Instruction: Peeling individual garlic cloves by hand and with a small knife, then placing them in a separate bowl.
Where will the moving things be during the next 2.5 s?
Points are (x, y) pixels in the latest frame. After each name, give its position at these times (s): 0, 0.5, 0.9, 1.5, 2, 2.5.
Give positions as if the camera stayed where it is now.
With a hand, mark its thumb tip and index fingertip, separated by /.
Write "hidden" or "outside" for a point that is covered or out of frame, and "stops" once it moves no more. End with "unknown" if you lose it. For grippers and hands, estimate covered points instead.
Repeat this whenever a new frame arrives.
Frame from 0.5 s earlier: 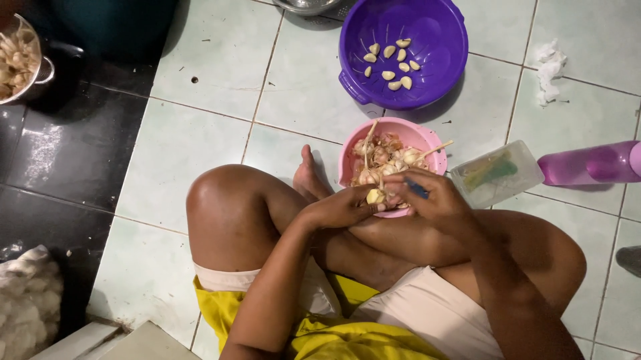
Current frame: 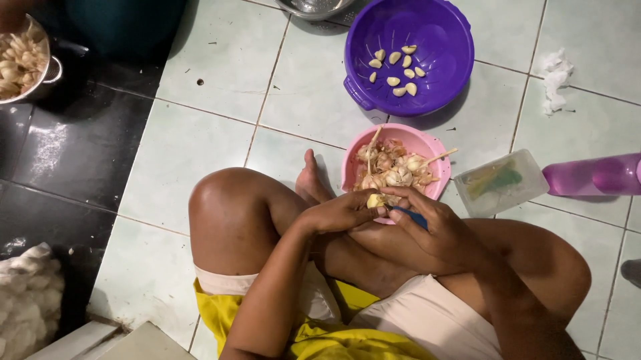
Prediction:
small blue-handled knife: (407, 213) (398, 212) (397, 211) (395, 209) (395, 213) (393, 208)
left hand: (384, 210)/(379, 218) (380, 210)/(375, 220) (380, 212)/(375, 222) (383, 209)/(379, 220) (378, 217)/(374, 226) (378, 212)/(369, 227)
right hand: (393, 214)/(379, 188) (386, 219)/(380, 197) (386, 218)/(381, 199) (381, 212)/(380, 197) (385, 221)/(382, 204) (383, 213)/(380, 198)

